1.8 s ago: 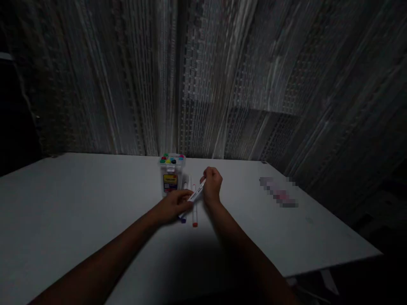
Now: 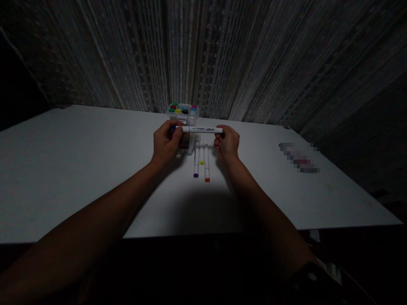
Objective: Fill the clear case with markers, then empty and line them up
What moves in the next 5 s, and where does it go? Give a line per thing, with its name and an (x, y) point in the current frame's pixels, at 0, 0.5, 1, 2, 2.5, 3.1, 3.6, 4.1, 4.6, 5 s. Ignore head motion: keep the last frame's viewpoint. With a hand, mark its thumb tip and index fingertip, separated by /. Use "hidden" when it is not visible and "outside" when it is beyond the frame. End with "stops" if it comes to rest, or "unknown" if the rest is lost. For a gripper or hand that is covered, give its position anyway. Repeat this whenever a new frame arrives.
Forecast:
left hand: (185, 125)/(184, 126) (184, 124)/(182, 125) (184, 124)/(183, 126) (183, 124)/(182, 127) (183, 124)/(183, 127) (182, 124)/(183, 127) (182, 124)/(183, 127) (181, 122)/(181, 124) (180, 120)/(181, 123) (178, 120)/(179, 122)

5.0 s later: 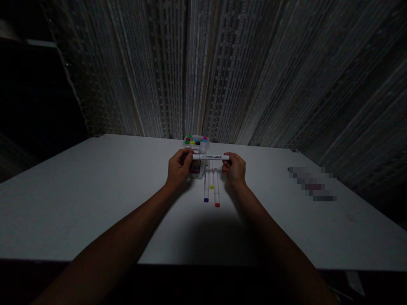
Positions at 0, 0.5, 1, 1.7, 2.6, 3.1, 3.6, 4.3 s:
clear plastic marker case: (196, 158) (196, 158) (194, 158) (193, 166) (191, 172) (189, 175) stops
white marker with dark blue caps: (208, 157) (210, 156) (223, 134) (195, 161) hidden hidden hidden hidden
left hand: (193, 153)/(193, 154) (190, 151)/(191, 152) (190, 153)/(187, 145) (194, 146)/(196, 135) (179, 142)/(188, 142) (183, 150)/(191, 140) (183, 148)/(188, 145) (186, 155)/(191, 145)
right hand: (229, 153)/(226, 154) (231, 153)/(229, 153) (244, 121)/(241, 127) (194, 146)/(196, 147) (198, 146)/(196, 142) (189, 143)/(191, 145) (196, 151)/(198, 141) (190, 148)/(193, 147)

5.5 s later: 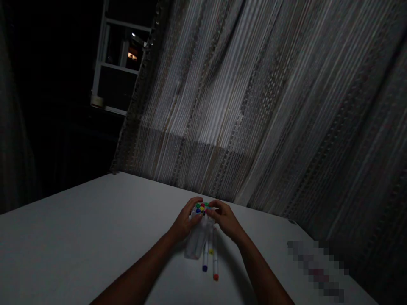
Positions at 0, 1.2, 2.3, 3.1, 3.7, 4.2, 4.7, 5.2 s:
right hand: (206, 209)/(208, 208) (208, 205)/(206, 210) (217, 225)/(212, 223) (218, 235)/(218, 233) (217, 238)/(215, 231) (217, 238)/(215, 229) (213, 237)/(214, 230) (213, 236)/(215, 230)

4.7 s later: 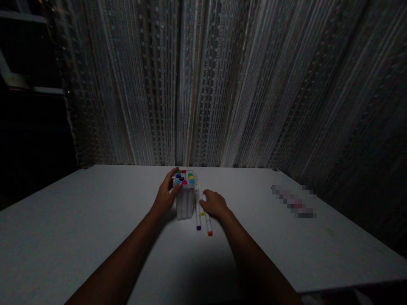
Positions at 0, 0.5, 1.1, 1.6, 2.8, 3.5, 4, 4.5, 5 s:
white marker with orange caps: (208, 215) (208, 215) (208, 215) (207, 218) (210, 222) (209, 214) (195, 154) (181, 184) (182, 192)
left hand: (182, 181)/(179, 169) (183, 181)/(181, 170) (182, 181)/(178, 168) (182, 181)/(179, 168) (182, 181)/(178, 167) (188, 188)/(176, 167) stops
right hand: (201, 200)/(203, 194) (201, 199)/(203, 194) (200, 199)/(202, 193) (204, 200)/(203, 195) (202, 200)/(202, 197) (206, 191)/(204, 189) (210, 136)/(212, 134) (183, 166)/(182, 167) (181, 172)/(178, 176)

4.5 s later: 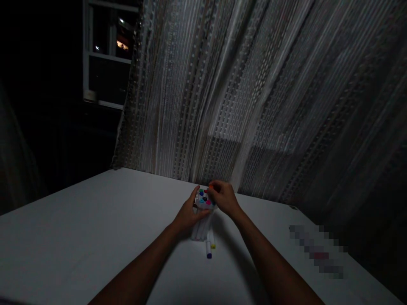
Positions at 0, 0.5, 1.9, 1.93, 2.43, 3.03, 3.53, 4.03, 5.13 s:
white marker with purple caps: (209, 241) (209, 241) (209, 241) (209, 241) (209, 241) (209, 241) (209, 241) (209, 241) (215, 229)
white marker with yellow caps: (211, 233) (211, 233) (211, 233) (211, 233) (211, 233) (211, 233) (211, 233) (211, 233) (220, 224)
left hand: (208, 211)/(198, 186) (208, 210)/(199, 186) (202, 200)/(201, 187) (201, 200)/(201, 187) (206, 205)/(195, 184) (202, 198)/(197, 187) (204, 200)/(200, 189) stops
right hand: (208, 188)/(207, 188) (205, 193)/(201, 196) (213, 205)/(219, 192) (212, 206)/(219, 192) (209, 212)/(210, 200) (209, 211)/(205, 203) (207, 212)/(206, 202) (205, 215)/(207, 201) (214, 231)/(215, 225)

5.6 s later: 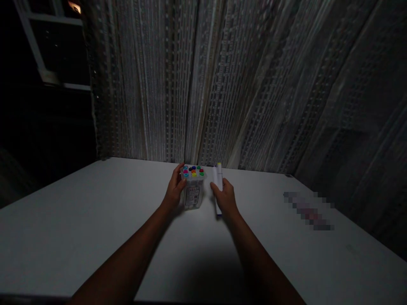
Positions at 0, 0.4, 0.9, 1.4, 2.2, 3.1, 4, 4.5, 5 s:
white marker with purple caps: (216, 192) (212, 164) (198, 152) (195, 155) (188, 181) hidden hidden hidden hidden
white marker with yellow caps: (220, 185) (220, 158) (202, 150) (197, 149) (189, 164) (204, 154) (193, 165) (195, 155) (193, 165)
left hand: (186, 177)/(185, 164) (182, 176)/(182, 163) (184, 177)/(186, 166) (185, 177)/(188, 168) (186, 177)/(189, 169) (186, 177)/(188, 167) (189, 179)/(191, 169) stops
right hand: (211, 182)/(214, 184) (210, 158)/(214, 166) (198, 148)/(203, 156) (194, 151)/(200, 158) (188, 172)/(190, 173) (200, 150)/(205, 160) (190, 166)/(196, 172) (194, 155)/(198, 158) (191, 167)/(195, 170)

